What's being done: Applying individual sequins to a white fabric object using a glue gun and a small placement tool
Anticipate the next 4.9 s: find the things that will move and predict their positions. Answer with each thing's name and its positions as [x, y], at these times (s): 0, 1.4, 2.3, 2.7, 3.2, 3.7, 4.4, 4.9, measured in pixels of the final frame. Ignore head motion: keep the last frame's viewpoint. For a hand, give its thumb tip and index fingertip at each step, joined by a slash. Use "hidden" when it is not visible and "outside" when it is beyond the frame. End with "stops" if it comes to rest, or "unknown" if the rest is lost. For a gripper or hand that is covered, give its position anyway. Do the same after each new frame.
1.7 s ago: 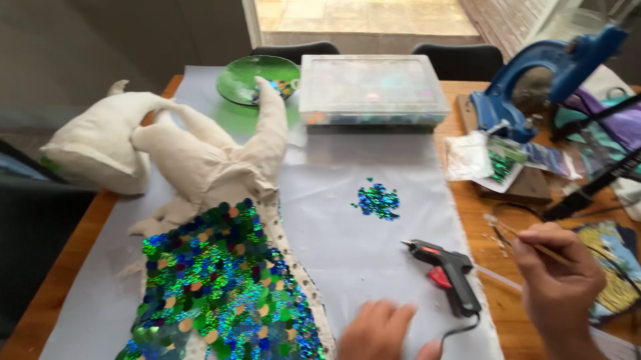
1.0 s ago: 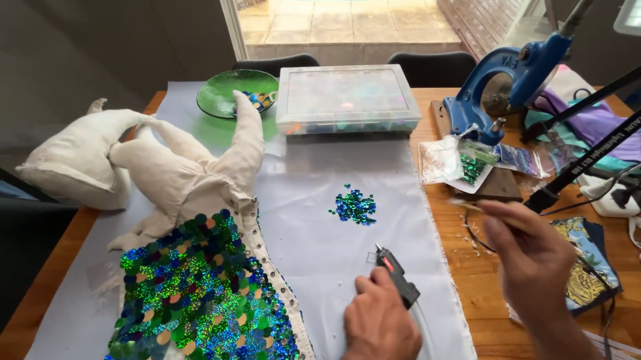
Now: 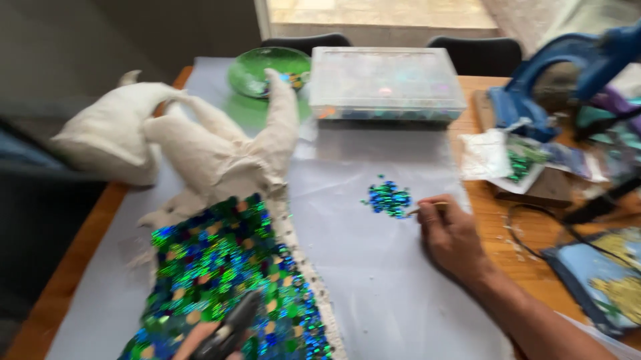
black hot glue gun: [230, 330] [255, 296] [250, 298] [254, 298] [251, 297] [259, 290] [263, 288] [256, 297]
small wooden placement tool: [429, 206] [433, 204] [428, 204] [423, 207] [375, 215] [337, 237] stops
small blue sequin: hidden hidden hidden hidden [351, 233] [321, 254] stops
left hand: [241, 351]/[235, 331] [267, 302]/[265, 299] [262, 305]/[262, 302] [265, 304]/[268, 303] [263, 296]/[259, 299] [271, 291]/[266, 308] [276, 289]/[264, 316] [270, 302]/[266, 320]
right hand: [425, 208]/[421, 206] [430, 198]/[428, 203] [425, 198]/[424, 204] [425, 195]/[423, 204] [378, 205]/[376, 216] [336, 232]/[333, 245] [339, 229]/[337, 237] [340, 230]/[337, 239]

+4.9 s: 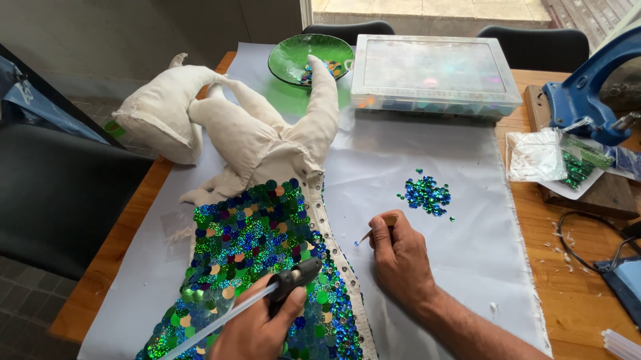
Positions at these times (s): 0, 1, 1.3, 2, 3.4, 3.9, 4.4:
black hot glue gun: [291, 280] [275, 311] [270, 319] [265, 317] [289, 298] [270, 309] [272, 312]
small wooden placement tool: [376, 230] [385, 229] [382, 231] [387, 228] [387, 235] [387, 237] [388, 245]
small blue sequin: [357, 243] [362, 244] [363, 244] [366, 242] [369, 233] [367, 240] [367, 246]
left hand: [304, 286]/[297, 303] [261, 315]/[281, 301] [275, 332]/[287, 311] [268, 327]/[282, 306] [275, 289]/[311, 301] [274, 321]/[288, 301] [274, 325]/[280, 296]
right hand: [377, 222]/[372, 230] [383, 223]/[380, 232] [379, 227]/[377, 234] [385, 222]/[381, 228] [393, 237]/[391, 243] [392, 239]/[387, 242] [396, 246]/[385, 250]

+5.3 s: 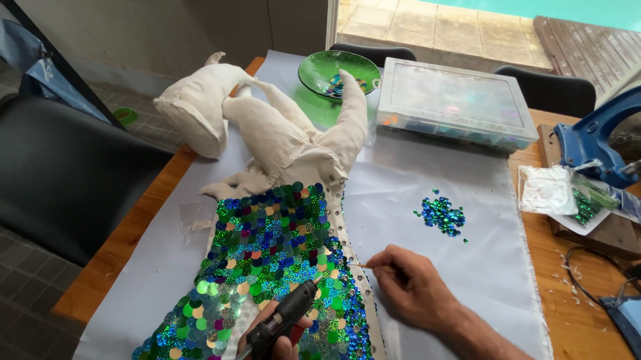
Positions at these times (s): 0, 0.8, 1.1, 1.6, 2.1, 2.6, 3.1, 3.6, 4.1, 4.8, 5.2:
black hot glue gun: [282, 318] [287, 320] [286, 319] [279, 317] [291, 314] [272, 276] [287, 277] [281, 273] [301, 296] [308, 300] [305, 300]
small wooden placement tool: [369, 265] [359, 267] [359, 265] [545, 213] [495, 233] [499, 228] [486, 233] [496, 228] [396, 284] [382, 282] [381, 283]
left hand: [285, 326]/[291, 307] [287, 336]/[274, 300] [285, 331]/[280, 300] [279, 333]/[293, 309] [289, 335]/[309, 318] [280, 285]/[269, 265] [294, 287]/[305, 289] [285, 282]/[301, 293] [298, 312]/[296, 285] [306, 319]/[314, 303] [303, 317]/[314, 304]
right hand: [376, 269]/[369, 270] [367, 271]/[360, 273] [370, 269]/[360, 272] [521, 209]/[517, 194] [489, 228]/[485, 233] [498, 222]/[490, 227] [483, 227]/[483, 231] [494, 220]/[487, 226] [398, 294]/[394, 282] [390, 299]/[384, 286] [390, 303]/[383, 288]

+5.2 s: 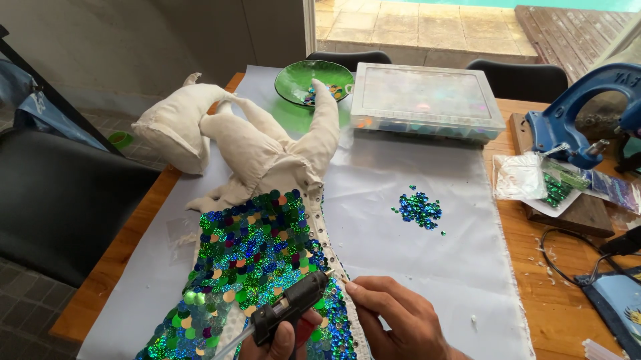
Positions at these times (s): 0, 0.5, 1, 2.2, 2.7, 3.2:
left hand: [287, 321]/[299, 308] [290, 320]/[301, 306] [291, 322]/[305, 310] [287, 324]/[310, 317] stops
right hand: [354, 300]/[346, 286] [357, 304]/[349, 285] [348, 295]/[346, 277] [355, 294]/[350, 290] [360, 285]/[349, 287] [358, 288]/[350, 280]

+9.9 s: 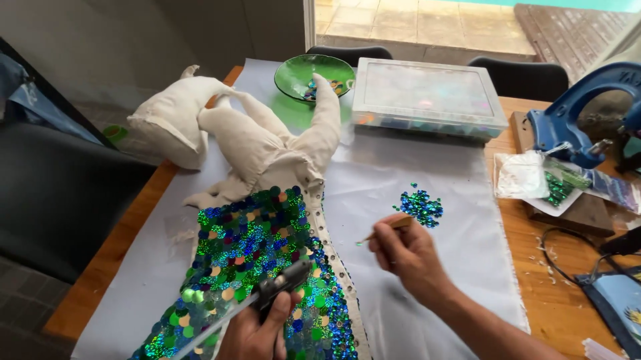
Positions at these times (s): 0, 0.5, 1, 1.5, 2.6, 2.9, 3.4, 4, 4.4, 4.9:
black hot glue gun: [280, 285] [283, 254] [290, 249] [294, 251] [277, 266] [276, 269] [272, 272] [273, 284] [278, 294] [289, 294]
small wooden placement tool: [389, 228] [354, 227] [341, 221] [339, 222] [339, 224] [336, 229] [335, 230] [352, 218] [334, 236] [326, 238]
small green sequin: [359, 243] [328, 240] [319, 231] [319, 230] hidden hidden hidden hidden hidden hidden
left hand: [284, 292]/[305, 304] [289, 257]/[303, 280] [297, 251]/[310, 273] [305, 254]/[298, 283] [281, 274]/[298, 283] [281, 278]/[298, 285] [276, 281]/[293, 287] [277, 293]/[299, 298] [277, 305]/[289, 286] [291, 301]/[296, 282]
right hand: [379, 226]/[378, 233] [345, 228]/[341, 232] [331, 224]/[328, 226] [330, 225]/[328, 228] [330, 228]/[326, 225] [327, 233]/[321, 229] [325, 236]/[320, 230] [346, 224]/[341, 218] [328, 231]/[306, 222] [319, 236]/[305, 228]

